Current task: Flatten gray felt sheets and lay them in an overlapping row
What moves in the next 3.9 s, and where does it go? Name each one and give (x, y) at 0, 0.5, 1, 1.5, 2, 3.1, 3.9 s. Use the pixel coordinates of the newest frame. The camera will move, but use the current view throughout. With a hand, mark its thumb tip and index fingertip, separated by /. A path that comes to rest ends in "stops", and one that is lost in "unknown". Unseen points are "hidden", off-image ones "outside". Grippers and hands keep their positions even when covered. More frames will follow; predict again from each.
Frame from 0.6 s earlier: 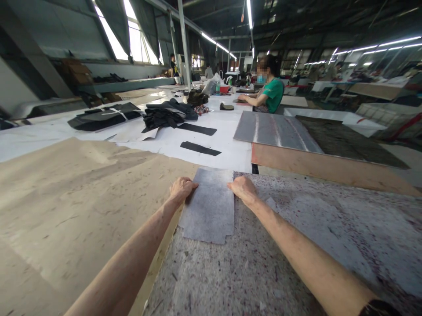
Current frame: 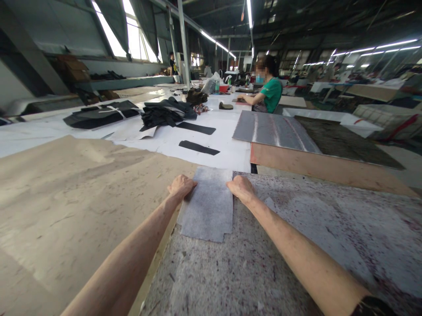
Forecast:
left hand: (194, 184)/(190, 188) (194, 183)/(191, 185) (223, 205)/(214, 188) (220, 209)/(213, 190) unknown
right hand: (230, 185)/(232, 185) (229, 185)/(232, 184) (229, 182)/(234, 177) (220, 202)/(219, 189) (224, 185)/(224, 177) (214, 177)/(218, 178) (225, 175)/(227, 172)

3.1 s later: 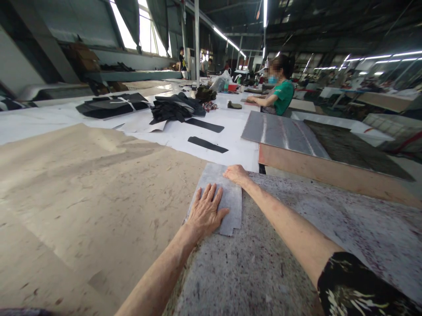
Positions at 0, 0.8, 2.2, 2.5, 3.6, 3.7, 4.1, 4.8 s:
left hand: (228, 208)/(222, 189) (228, 207)/(222, 189) (224, 211)/(222, 195) (216, 218)/(220, 205) (235, 201)/(226, 183) unknown
right hand: (223, 174)/(227, 176) (234, 173)/(236, 170) (226, 181)/(220, 182) (227, 181)/(220, 180) (227, 180)/(222, 176) (227, 180)/(222, 177) (226, 180)/(222, 177) (230, 187)/(229, 179)

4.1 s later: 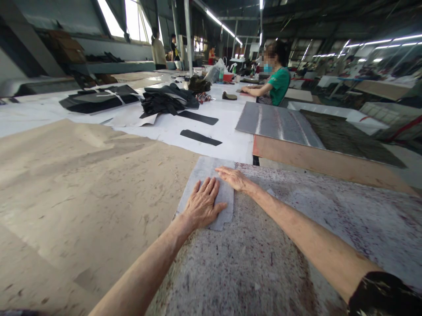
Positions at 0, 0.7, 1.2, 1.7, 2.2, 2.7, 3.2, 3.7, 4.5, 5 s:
left hand: (227, 204)/(220, 183) (227, 217)/(221, 192) (227, 217)/(222, 191) (227, 216)/(221, 191) (199, 179)/(201, 175) (198, 178)/(194, 177) (193, 179)/(190, 185) (193, 179)/(191, 185) (194, 179)/(192, 171) (194, 179)/(193, 176)
right hand: (218, 173)/(214, 170) (222, 180)/(221, 172) (221, 183)/(221, 173) (224, 183)/(229, 185) (224, 187)/(228, 189) (223, 187)/(228, 189) (227, 186)/(228, 191) (227, 186)/(228, 190) (225, 187)/(230, 173) (223, 186)/(228, 180)

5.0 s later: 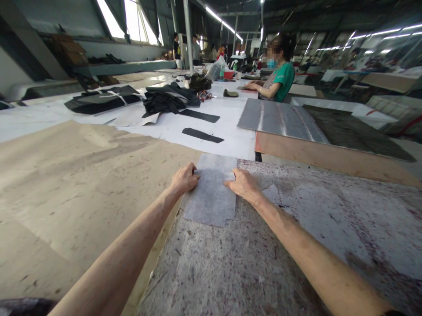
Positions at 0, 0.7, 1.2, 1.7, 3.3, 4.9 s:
left hand: (197, 176)/(196, 173) (195, 176)/(192, 182) (196, 176)/(193, 179) (195, 178)/(197, 176) (220, 194)/(213, 177) unknown

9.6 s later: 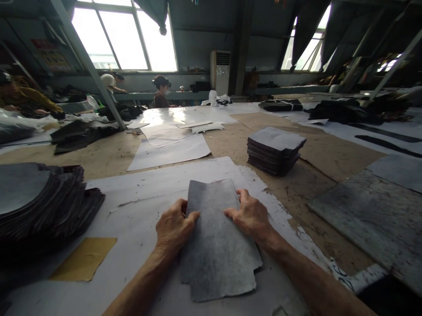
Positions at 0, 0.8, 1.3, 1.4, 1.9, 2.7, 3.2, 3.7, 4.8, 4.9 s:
left hand: (195, 211)/(190, 207) (194, 199)/(194, 189) (193, 200)/(191, 191) (194, 200)/(192, 184) (192, 192)/(189, 199) (190, 194)/(191, 198) (191, 194)/(190, 199) (186, 189)/(186, 191) (195, 217)/(194, 214) (195, 217)/(193, 216)
right hand: (227, 209)/(235, 193) (228, 195)/(225, 184) (229, 196)/(229, 191) (229, 196)/(224, 190) (229, 188)/(238, 195) (234, 192)/(237, 196) (234, 193)/(236, 196) (239, 185)/(240, 186) (239, 214)/(235, 208) (240, 214)/(236, 208)

